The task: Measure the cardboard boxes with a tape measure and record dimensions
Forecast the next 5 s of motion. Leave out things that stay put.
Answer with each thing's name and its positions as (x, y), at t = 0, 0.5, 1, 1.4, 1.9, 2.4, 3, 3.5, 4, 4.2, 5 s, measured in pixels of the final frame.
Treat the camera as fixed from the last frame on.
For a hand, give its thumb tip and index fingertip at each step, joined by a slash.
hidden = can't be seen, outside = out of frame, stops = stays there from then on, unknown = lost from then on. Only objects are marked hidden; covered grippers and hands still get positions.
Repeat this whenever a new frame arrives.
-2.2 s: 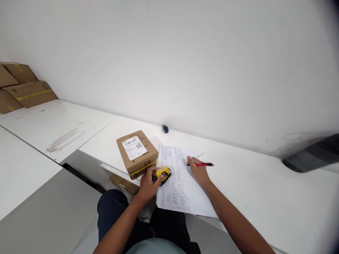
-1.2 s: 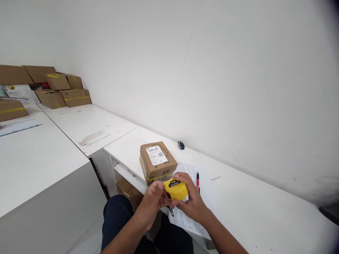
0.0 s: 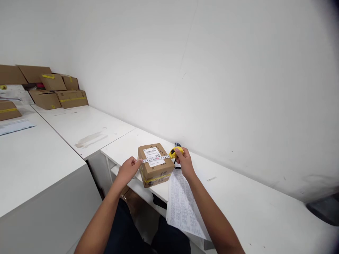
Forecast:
small cardboard box with yellow tape: (155, 164) (155, 164) (155, 164) (155, 164) (155, 164) (155, 164) (155, 164) (150, 160) (157, 167) (156, 163) (156, 163)
yellow tape measure: (176, 152) (180, 155) (178, 176) (172, 178) (182, 156) (179, 153) (188, 162) (203, 191) (174, 167) (168, 174) (183, 163)
left hand: (142, 159)/(135, 167) (148, 162)/(142, 170) (158, 137)/(153, 143) (154, 142)/(149, 144) (143, 143)/(138, 150) (150, 159)/(143, 167) (162, 162)/(156, 171) (144, 171)/(140, 156) (149, 182)/(141, 170) (146, 183)/(141, 173) (144, 157)/(137, 162)
right hand: (176, 149)/(177, 149) (180, 154)/(182, 151) (177, 181)/(182, 176) (170, 180)/(176, 178) (182, 160)/(183, 152) (183, 153)/(180, 146) (193, 165)/(191, 156) (213, 190)/(208, 182) (181, 166)/(177, 160) (173, 176)/(170, 166) (188, 165)/(186, 157)

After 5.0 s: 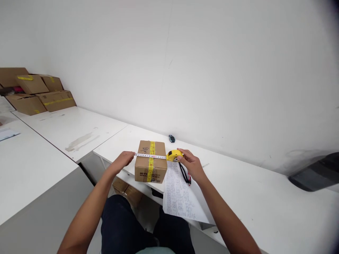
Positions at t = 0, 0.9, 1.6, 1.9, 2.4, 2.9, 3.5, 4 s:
yellow tape measure: (174, 155) (173, 193) (179, 189) (180, 191) stops
red and black pen: (189, 178) (189, 178) (207, 171) (203, 172) stops
left hand: (136, 154)/(129, 160) (175, 190)/(177, 192) (185, 199)/(181, 182) (186, 201)/(182, 183) stops
right hand: (179, 157)/(177, 149) (189, 192)/(180, 182) (196, 167)/(193, 168) (191, 167)/(193, 176) (189, 170)/(196, 178) (190, 170)/(198, 179) stops

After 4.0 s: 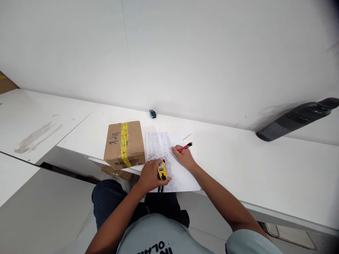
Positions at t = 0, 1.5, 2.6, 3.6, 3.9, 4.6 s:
yellow tape measure: (163, 171) (137, 195) (160, 142) (150, 167) (160, 174) (149, 175)
red and black pen: (183, 149) (154, 157) stops
left hand: (168, 179)/(163, 163) (110, 194)/(108, 198) (94, 127)/(92, 136) (110, 128)/(109, 135) (135, 177)/(137, 173) unknown
right hand: (172, 147)/(180, 154) (140, 206)/(133, 186) (166, 144)/(165, 136) (155, 176)/(155, 167) (169, 176)/(169, 165) (157, 169)/(155, 160)

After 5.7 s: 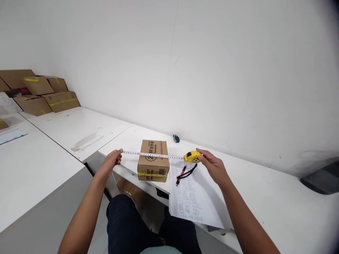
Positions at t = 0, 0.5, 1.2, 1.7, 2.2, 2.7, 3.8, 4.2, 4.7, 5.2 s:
yellow tape measure: (193, 157) (178, 155) (182, 210) (179, 196) (181, 188) (181, 189) (181, 187) (181, 187) (182, 187) (181, 200)
red and black pen: (181, 175) (181, 175) (181, 175) (180, 164) (205, 174) (212, 170) (216, 169) (219, 168) (221, 167) (215, 173)
left hand: (124, 149)/(120, 157) (147, 154)/(138, 159) (173, 197)/(189, 216) (187, 197)/(187, 194) (188, 189)/(187, 186) (187, 190)/(186, 185) (187, 189)/(186, 185) (187, 189)/(186, 184) (187, 189)/(187, 185) (187, 197)/(187, 190)
right hand: (199, 156)/(195, 150) (183, 155)/(177, 147) (192, 218)/(184, 205) (189, 165)/(185, 163) (195, 165)/(193, 172) (199, 166)/(203, 174) (201, 166)/(203, 174) (203, 166)/(204, 174) (204, 167)/(205, 175) (200, 168)/(202, 178)

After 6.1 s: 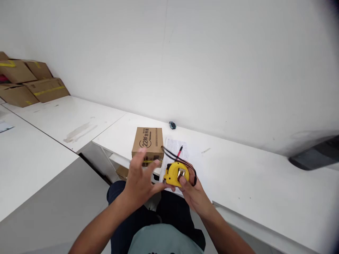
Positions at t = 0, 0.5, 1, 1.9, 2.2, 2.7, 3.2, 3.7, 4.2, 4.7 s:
small cardboard box with yellow tape: (148, 146) (148, 146) (148, 146) (148, 146) (148, 146) (148, 146) (139, 148) (146, 153) (144, 151) (144, 151)
yellow tape measure: (177, 174) (174, 167) (182, 145) (171, 179) (152, 160) (186, 161) (175, 157) (172, 152) (157, 167) (187, 142)
left hand: (169, 190)/(160, 167) (140, 162)/(137, 175) (122, 145)/(120, 154) (143, 121)/(140, 128) (153, 130)/(149, 135) (174, 148)/(170, 150) (127, 144)/(129, 137) (126, 153)/(130, 150) (143, 166)/(140, 176) (113, 146)/(108, 155)
right hand: (182, 180)/(177, 166) (176, 173)/(176, 156) (183, 149)/(185, 137) (166, 181)/(182, 171) (149, 163)/(145, 154) (181, 165)/(193, 155) (176, 156)/(171, 153) (171, 153)/(171, 150) (155, 177)/(153, 161) (187, 145)/(189, 136)

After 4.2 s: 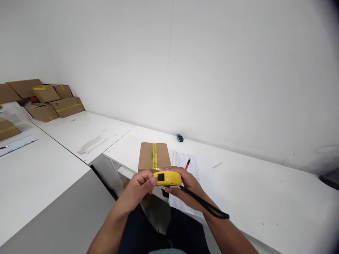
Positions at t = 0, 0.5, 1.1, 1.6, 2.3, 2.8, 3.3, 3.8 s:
yellow tape measure: (168, 179) (197, 153) (180, 155) (175, 204) (188, 192) (188, 187) stops
red and black pen: (188, 164) (188, 164) (188, 164) (188, 164) (183, 160) (216, 163) (215, 168) (214, 168)
left hand: (155, 176)/(152, 187) (124, 156)/(119, 165) (140, 154)/(135, 164) (162, 192)/(180, 194) (198, 209)/(191, 186) (195, 196)/(193, 181) stops
right hand: (166, 189)/(164, 172) (198, 156)/(199, 147) (180, 161)/(182, 151) (181, 211)/(181, 202) (191, 162)/(185, 159) (207, 161)/(208, 161) (200, 165)/(201, 165) (199, 165)/(199, 174)

